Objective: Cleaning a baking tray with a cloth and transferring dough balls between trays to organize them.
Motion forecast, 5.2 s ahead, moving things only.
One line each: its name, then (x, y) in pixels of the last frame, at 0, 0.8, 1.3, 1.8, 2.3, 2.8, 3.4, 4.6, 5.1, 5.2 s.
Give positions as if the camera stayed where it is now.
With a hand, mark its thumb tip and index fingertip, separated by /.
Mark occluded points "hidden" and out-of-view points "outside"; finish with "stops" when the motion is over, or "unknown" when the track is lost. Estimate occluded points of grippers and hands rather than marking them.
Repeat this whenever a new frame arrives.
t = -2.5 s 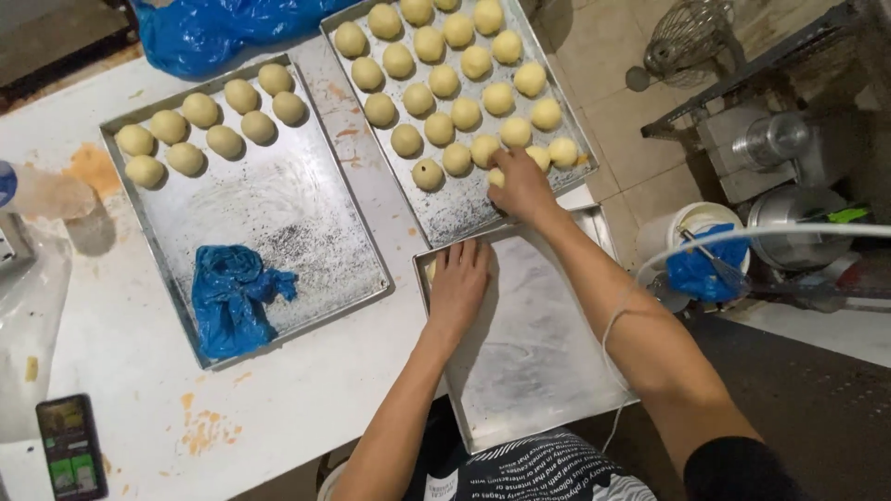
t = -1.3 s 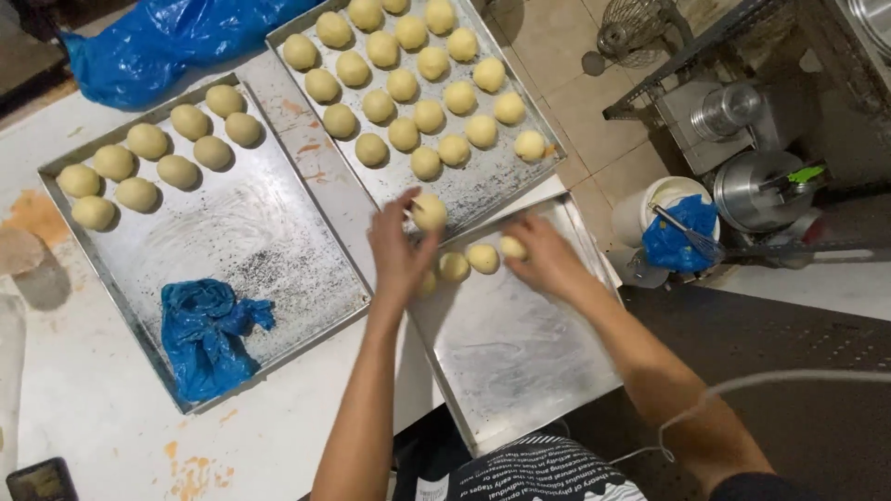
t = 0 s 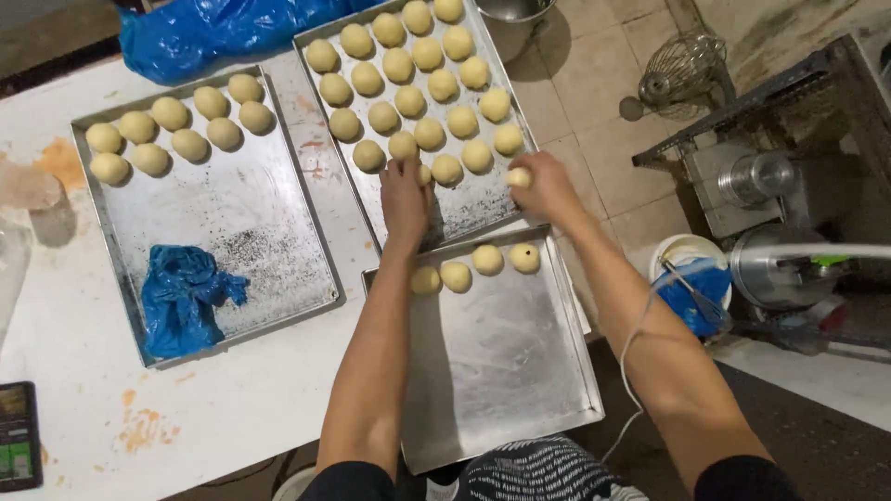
yellow dough ball: (422, 174) (503, 294) stops
yellow dough ball: (518, 177) (542, 294) stops
yellow dough ball: (447, 170) (444, 168) (440, 327) (438, 320) (436, 314) (435, 308) (442, 318) stops
yellow dough ball: (508, 139) (503, 143) (469, 321) (471, 308) stops
yellow dough ball: (476, 156) (476, 156) (476, 156) (473, 157) (395, 344) (407, 319) hidden (404, 332) stops
yellow dough ball: (368, 156) (368, 156) (368, 156) (368, 156) (368, 156) (368, 156) (368, 156) (419, 361) stops
yellow dough ball: (402, 145) (402, 145) (402, 145) (402, 145) (402, 145) (402, 145) (402, 145) (402, 145) (406, 149) (394, 194)
yellow dough ball: (429, 134) (429, 134) (429, 134) (429, 134) (429, 134) (429, 134) (429, 134) (429, 134) (431, 163) (422, 203)
left hand: (430, 181)/(414, 158) (461, 189)/(450, 160) (437, 337)/(437, 310) (458, 282)/(460, 258) (369, 324)/(375, 304) (414, 342)/(402, 313) (433, 288)/(423, 265) (408, 369)/(402, 345) (348, 245)/(342, 229) (370, 266)/(356, 237)
right hand: (513, 189)/(512, 162) (510, 168)/(507, 130) (476, 331)/(463, 308) (468, 169)/(471, 140) (408, 352)/(389, 331) (443, 339)/(436, 297) (476, 243)/(479, 214) (443, 229)/(441, 192) (403, 163)/(410, 137) (393, 226)/(398, 193)

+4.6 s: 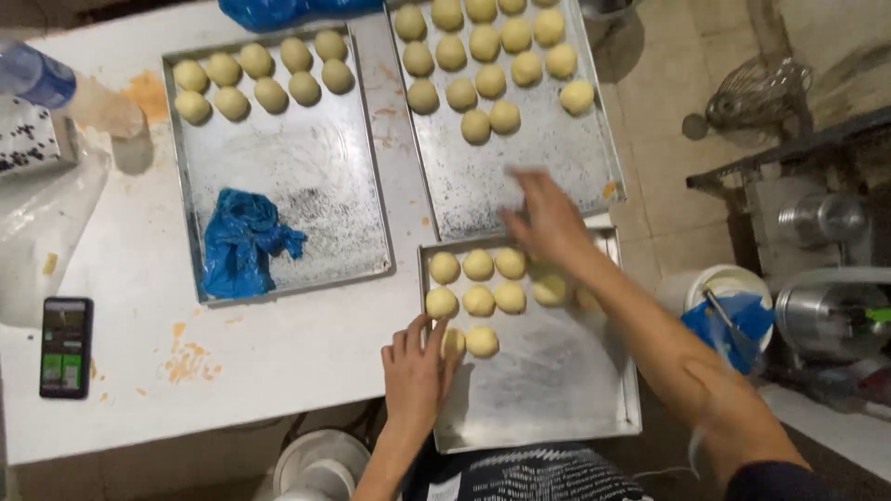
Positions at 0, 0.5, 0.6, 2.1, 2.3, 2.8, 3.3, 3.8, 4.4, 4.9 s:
yellow dough ball: (476, 127) (470, 127) (453, 170) (463, 384) (460, 384) stops
yellow dough ball: (504, 117) (491, 146) (479, 184) (461, 424) stops
yellow dough ball: (461, 93) (461, 93) (461, 93) (461, 93) (461, 93) (450, 97) (547, 268) (515, 343) stops
yellow dough ball: (490, 81) (490, 81) (490, 81) (490, 81) (490, 81) (526, 170) (572, 285) (565, 343) (589, 350) (585, 336)
yellow dough ball: (422, 96) (422, 96) (422, 96) (422, 96) (422, 96) (422, 96) (427, 100) (474, 284) (520, 311) (551, 329)
left hand: (442, 348)/(441, 323) (404, 215)/(401, 198) (425, 238)/(414, 208) (458, 376)/(454, 368) (457, 361)/(448, 337) (390, 275)/(387, 254) (429, 105)/(418, 86) (489, 289)/(471, 258) (578, 363)/(578, 326) (553, 341)/(556, 313)
right hand: (500, 214)/(504, 177) (466, 143)/(477, 117) (450, 203)/(459, 171) (489, 363)/(486, 336) (490, 349)/(498, 301) (445, 117)/(440, 77) (535, 288)/(530, 254) (533, 341)/(548, 313) (620, 357)/(620, 330) (582, 325)/(601, 290)

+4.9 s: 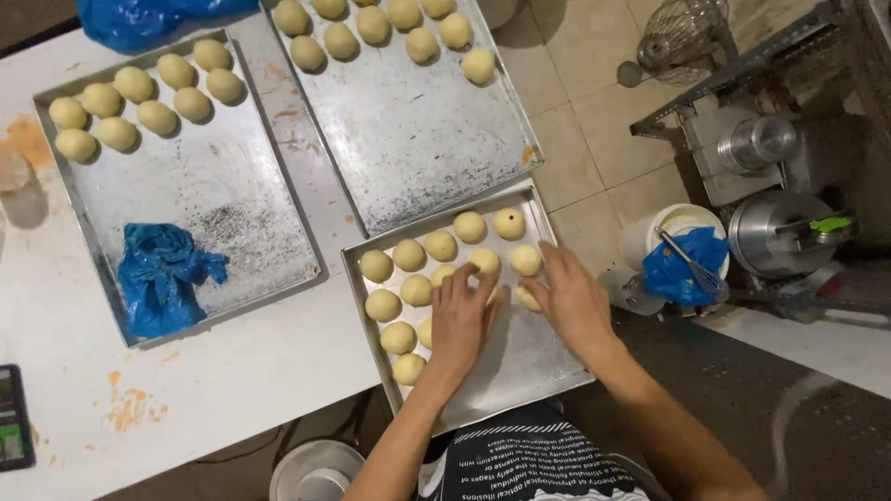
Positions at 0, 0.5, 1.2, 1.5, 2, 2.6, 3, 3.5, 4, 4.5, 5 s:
yellow dough ball: (477, 65) (477, 65) (490, 356) (478, 343) (487, 343) (487, 344) (487, 344) (487, 344) (487, 344) (488, 355) hidden
yellow dough ball: (422, 46) (422, 46) (421, 178) (421, 252) (453, 360) stops
yellow dough ball: (455, 31) (455, 31) hidden hidden hidden (449, 24) (458, 33) (573, 340) (550, 327) (559, 335) hidden
yellow dough ball: outside outside outside outside outside outside outside (549, 319) (524, 338) stops
yellow dough ball: (308, 53) (308, 53) (308, 53) (308, 53) (308, 53) (308, 53) (308, 53) (319, 53) (478, 385) (462, 408) hidden
left hand: (498, 307)/(494, 279) (406, 193)/(397, 172) unknown
right hand: (521, 286)/(534, 248) (482, 129)/(497, 94) (492, 362)/(479, 335) (483, 368)/(469, 328) (487, 348)/(477, 317) (438, 44)/outside (438, 1)/outside (546, 334)/(541, 290) (542, 327)/(548, 307) (498, 365)/(487, 343) (513, 355)/(511, 318)

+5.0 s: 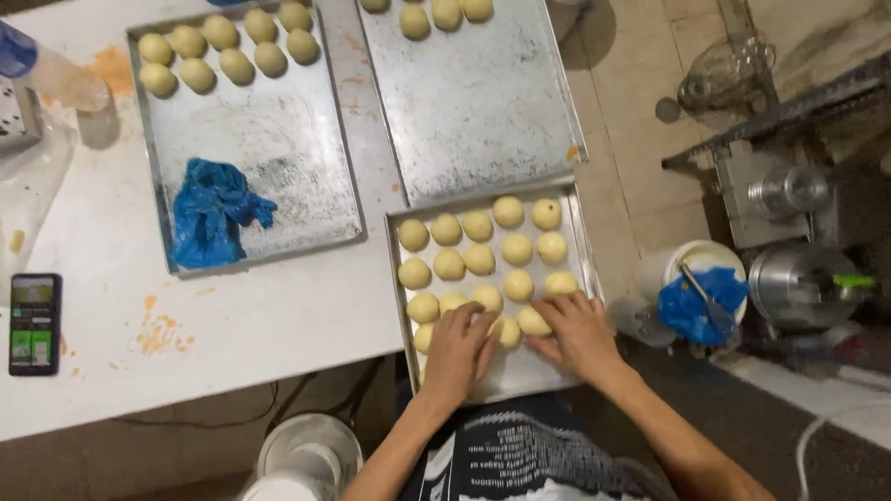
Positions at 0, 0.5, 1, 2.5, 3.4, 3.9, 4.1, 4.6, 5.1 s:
yellow dough ball: (447, 13) (447, 13) (468, 18) hidden hidden hidden hidden hidden hidden
yellow dough ball: (477, 7) (470, 12) (493, 55) (574, 376) hidden hidden hidden hidden hidden
yellow dough ball: outside outside outside outside outside outside (470, 55) (454, 267) (405, 329)
left hand: (491, 339)/(494, 316) (367, 232)/(370, 216) (405, 82)/(394, 68) (576, 388)/(589, 366) (423, 142)/(425, 125) outside (467, 49)/(473, 47) (452, 264)/(464, 240) (402, 324)/(410, 297)
right hand: (526, 336)/(529, 301) (448, 39)/outside (472, 25)/(469, 19) (583, 337)/(579, 318) (488, 187)/(479, 167) (539, 284)/(534, 269) (556, 231)/(559, 206) (477, 281)/(462, 262) (418, 342)/(408, 328)

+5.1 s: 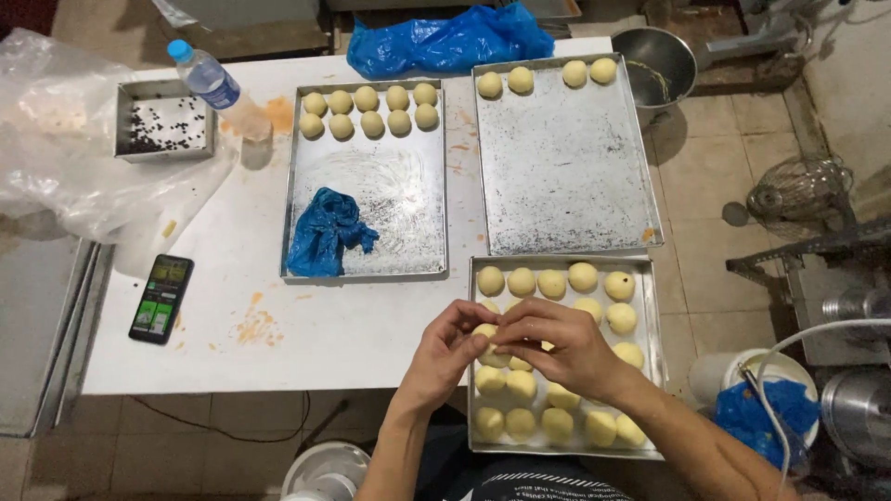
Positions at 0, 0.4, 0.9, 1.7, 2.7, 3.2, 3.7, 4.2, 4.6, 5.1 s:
yellow dough ball: (489, 341) (392, 263) (333, 242) (322, 230) (318, 231) (304, 153) (311, 153) stops
yellow dough ball: (489, 85) (489, 85) (489, 85) (489, 85) (489, 85) (489, 85) (491, 87) (378, 137) (342, 158) (342, 158)
yellow dough ball: (521, 79) (521, 79) (521, 79) (521, 79) (521, 79) (521, 79) (521, 79) (521, 79) (516, 77) (386, 157)
left hand: (486, 337)/(491, 319) (414, 297)/(431, 276) (363, 275)/(393, 251) (349, 257)/(382, 250) (325, 246)/(351, 236) (313, 166)/(303, 142) (314, 156)/(304, 132) (323, 156)/(309, 137) (330, 155)/(328, 139) (336, 218)/(326, 202)
right hand: (498, 355)/(493, 340) (417, 295)/(425, 286) (373, 266)/(375, 257) (343, 255)/(343, 224) (339, 250)/(326, 231) (399, 218)/(409, 188) (499, 102)/(498, 75) (379, 145)/(388, 117) (482, 73)/(494, 65) (376, 153)/(380, 130)

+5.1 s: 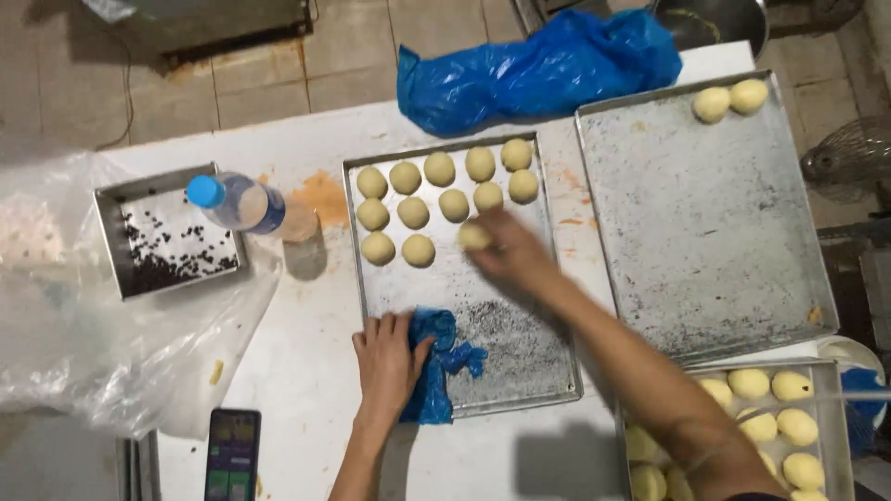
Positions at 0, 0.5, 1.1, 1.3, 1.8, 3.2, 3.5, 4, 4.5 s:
crumpled blue plastic cloth: (433, 362) (306, 325) stops
yellow dough ball: (475, 237) (464, 240) (464, 240) (469, 241) (451, 238) stops
yellow dough ball: (711, 104) (718, 89) (499, 230) (494, 224) stops
yellow dough ball: (749, 95) (749, 95) (749, 95) (749, 95) (740, 80) (521, 215) stops
left hand: (431, 334)/(410, 310) (279, 341)/(240, 316) (436, 303)/(430, 280) (479, 260)/(459, 224) (517, 242)/(505, 207) (393, 417)/(372, 406) outside outside (272, 448)/(209, 431)
right hand: (476, 250)/(473, 213) (702, 99)/(736, 67) (505, 245)/(502, 204) (639, 132)/(679, 99) (728, 84)/(744, 68) (571, 374)/(582, 341) (504, 465)/(502, 430) outside/(402, 498) (382, 446)/(384, 437)

